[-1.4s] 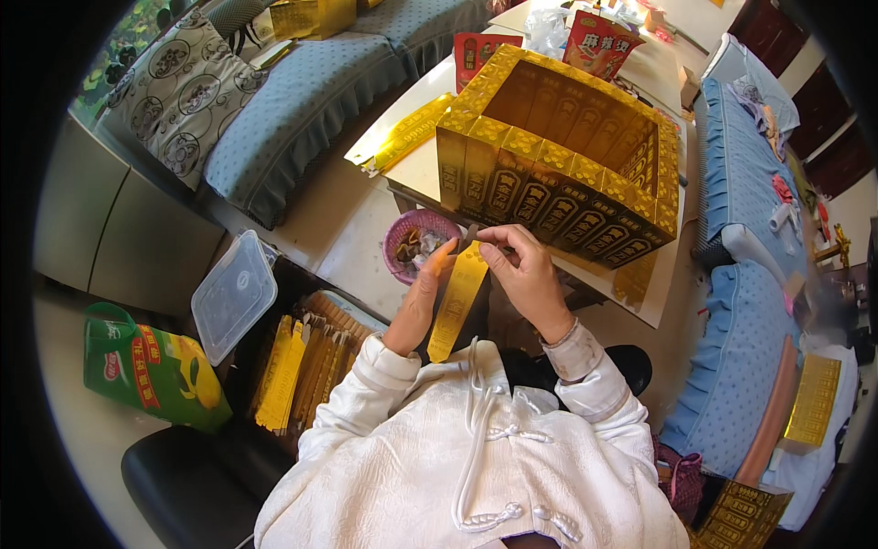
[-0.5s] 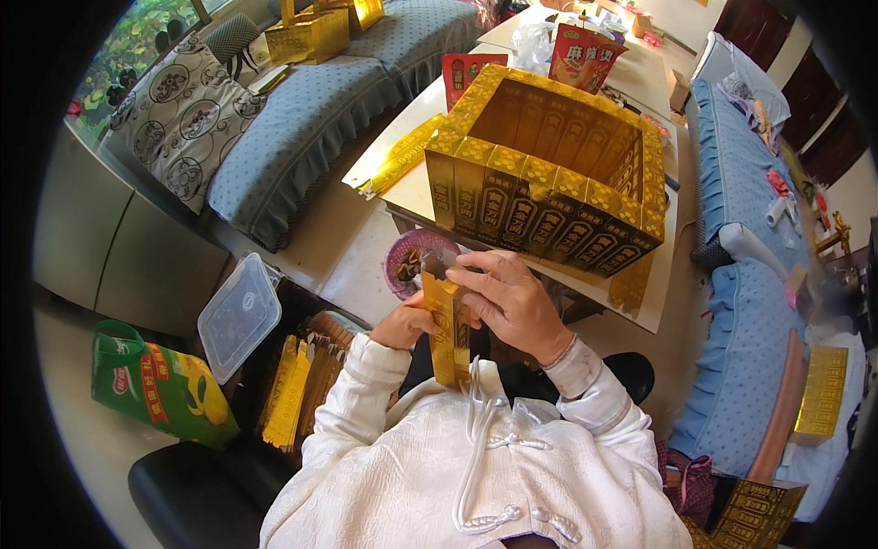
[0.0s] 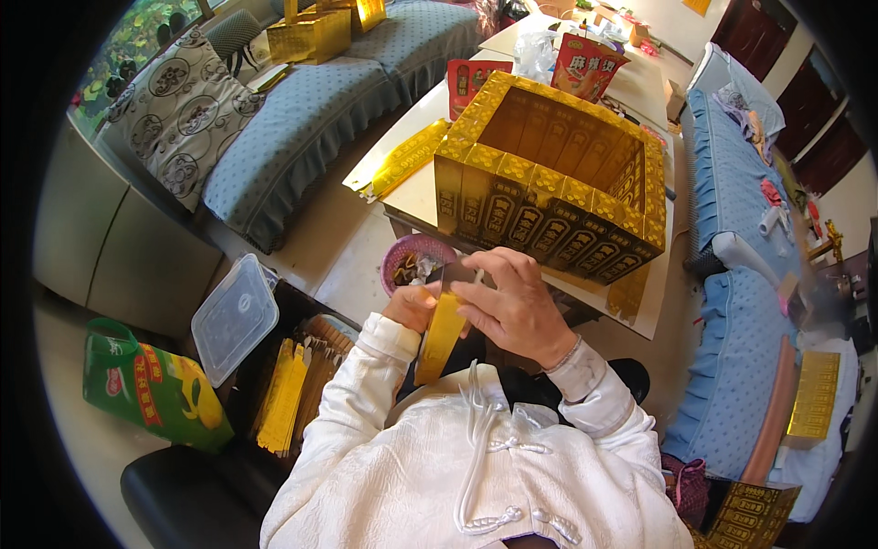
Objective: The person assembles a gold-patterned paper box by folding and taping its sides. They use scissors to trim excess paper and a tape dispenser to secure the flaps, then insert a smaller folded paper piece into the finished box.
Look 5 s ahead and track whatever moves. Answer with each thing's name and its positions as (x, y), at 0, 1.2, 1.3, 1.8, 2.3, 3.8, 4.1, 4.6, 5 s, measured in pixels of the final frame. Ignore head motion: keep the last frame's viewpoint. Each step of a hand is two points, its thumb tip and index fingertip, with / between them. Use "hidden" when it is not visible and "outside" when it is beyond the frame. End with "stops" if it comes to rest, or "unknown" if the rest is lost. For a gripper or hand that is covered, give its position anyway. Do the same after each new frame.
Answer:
long narrow gold paper box: (442, 329) (446, 339) (447, 340) (463, 325) (466, 336) (452, 323) (449, 333) stops
left hand: (424, 295)/(468, 291) (447, 318)/(440, 307) (447, 319)/(441, 308) (457, 330)/(457, 320) (483, 359)/(465, 313) (431, 320)/(447, 303) (442, 329)/(449, 311) (456, 340)/(449, 313) (457, 343)/(453, 319)
right hand: (470, 307)/(462, 288) (457, 310)/(457, 272) (457, 309)/(456, 274) (474, 308)/(467, 292) (476, 327)/(482, 318) (458, 352)/(444, 316) (454, 355)/(444, 319) (455, 332)/(458, 311) (463, 321)/(456, 307)

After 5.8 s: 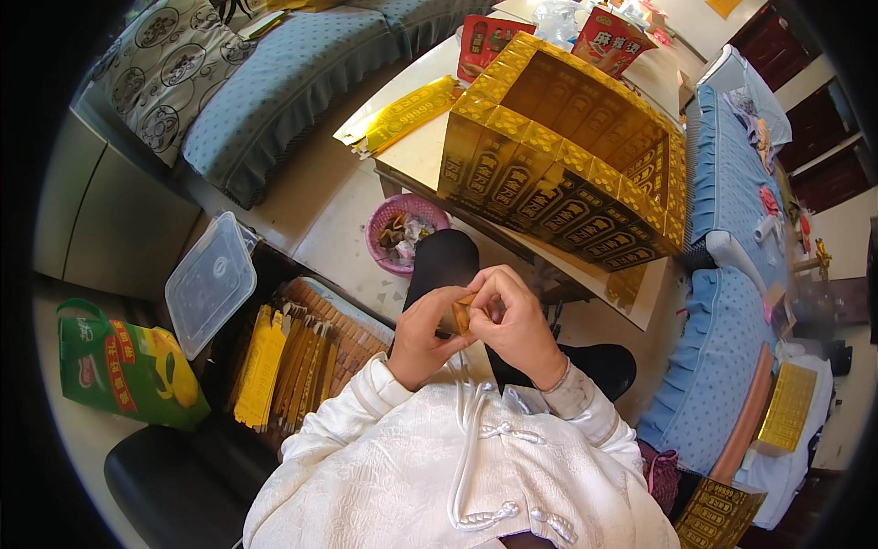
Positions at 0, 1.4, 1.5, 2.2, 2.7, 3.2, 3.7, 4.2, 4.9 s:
long narrow gold paper box: (460, 317) (629, 83) (625, 86) (598, 63) (714, 114) (648, 104) (621, 80) (612, 83) (613, 84)
left hand: (474, 339)/(467, 291) (588, 168)/(598, 128) (587, 173)/(595, 133) (595, 119)/(534, 4) (582, 124)/(578, 70) (591, 169)/(598, 109) (581, 162)/(595, 124) (570, 171)/(588, 135) (571, 151)/(580, 119)
right hand: (475, 309)/(481, 305) (611, 156)/(647, 104) (597, 167)/(632, 114) (645, 175)/(660, 128) (803, 162)/(806, 127) (696, 45)/(701, 17) (602, 150)/(637, 97) (573, 182)/(610, 124) (584, 173)/(613, 119)

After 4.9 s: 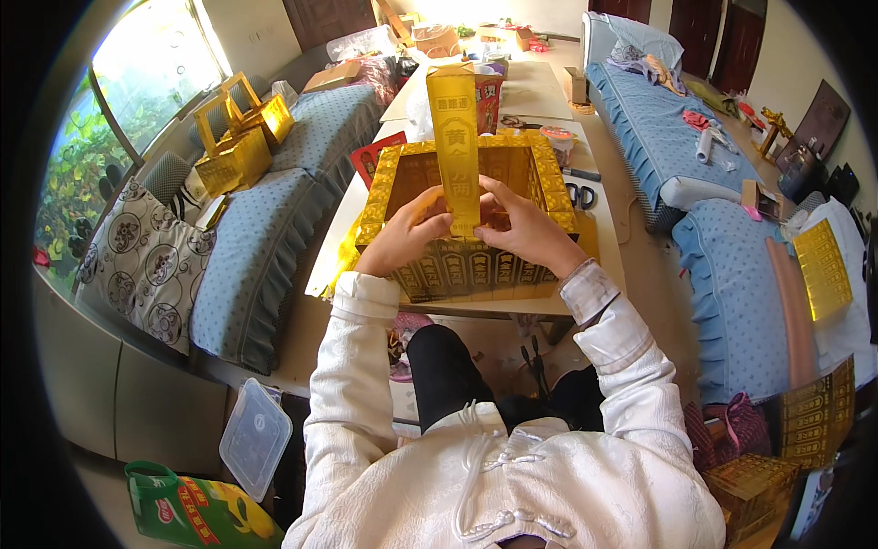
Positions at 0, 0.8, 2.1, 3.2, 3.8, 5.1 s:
long narrow gold paper box: (457, 151) (447, 149) (403, 155) (437, 155) (426, 148) (435, 146)
blue tape dispenser: (571, 194) (571, 194) (571, 194) (570, 189) (589, 265) (584, 269)
left hand: (454, 224)/(454, 193) (463, 236)/(463, 196) (439, 233)/(434, 210) (470, 234)/(465, 211) (457, 233)/(456, 206) (461, 230)/(458, 202)
right hand: (476, 233)/(474, 177) (473, 234)/(469, 183) (586, 307)/(598, 288) (566, 195)/(559, 204) (581, 284)/(603, 282) (598, 284)/(598, 293)

